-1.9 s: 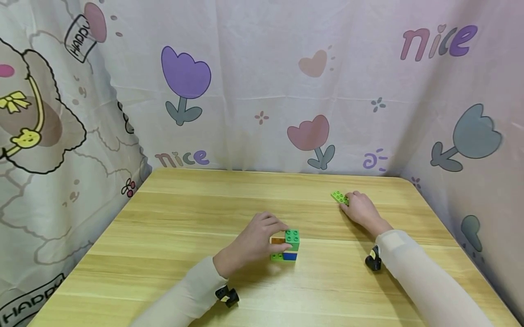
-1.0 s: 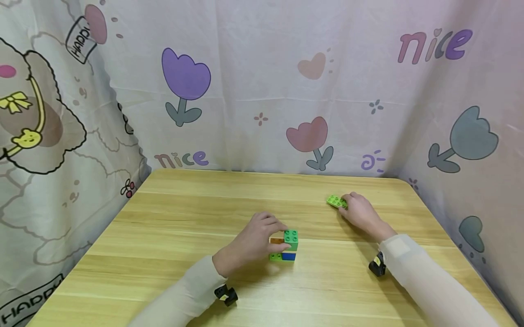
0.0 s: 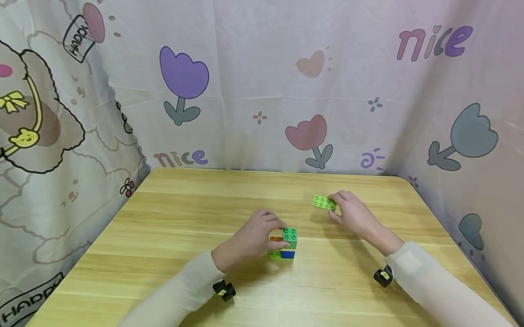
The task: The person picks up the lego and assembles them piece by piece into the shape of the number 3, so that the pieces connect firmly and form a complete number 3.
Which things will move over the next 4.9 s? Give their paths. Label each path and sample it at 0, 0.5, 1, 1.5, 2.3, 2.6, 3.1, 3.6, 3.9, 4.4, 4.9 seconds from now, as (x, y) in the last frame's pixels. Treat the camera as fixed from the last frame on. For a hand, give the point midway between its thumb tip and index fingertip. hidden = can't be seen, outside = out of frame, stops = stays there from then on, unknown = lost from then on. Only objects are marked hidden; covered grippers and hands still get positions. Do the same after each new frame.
lime green lego plate: (325, 203) (318, 208) (310, 214) (301, 224) (291, 231) (286, 231) stops
right hand: (325, 206) (319, 211) (311, 218) (302, 229) (292, 234) (288, 234) stops

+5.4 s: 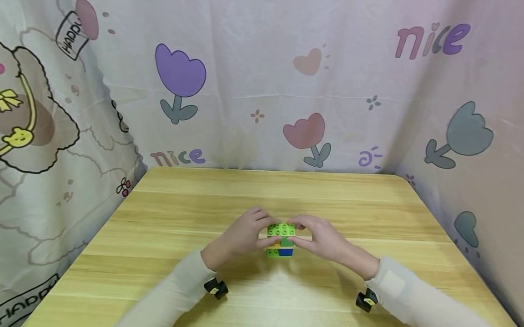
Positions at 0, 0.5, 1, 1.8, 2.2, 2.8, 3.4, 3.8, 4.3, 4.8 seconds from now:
lime green lego plate: (281, 230) (281, 229) (281, 230) (281, 230) (280, 225) (283, 216) (285, 213) (286, 213) (285, 215) (285, 217)
left hand: (276, 235) (267, 239) (266, 247) (265, 248) (266, 246) (270, 240) (273, 239) stops
right hand: (283, 233) (284, 236) (284, 241) (284, 244) (283, 240) (289, 226) stops

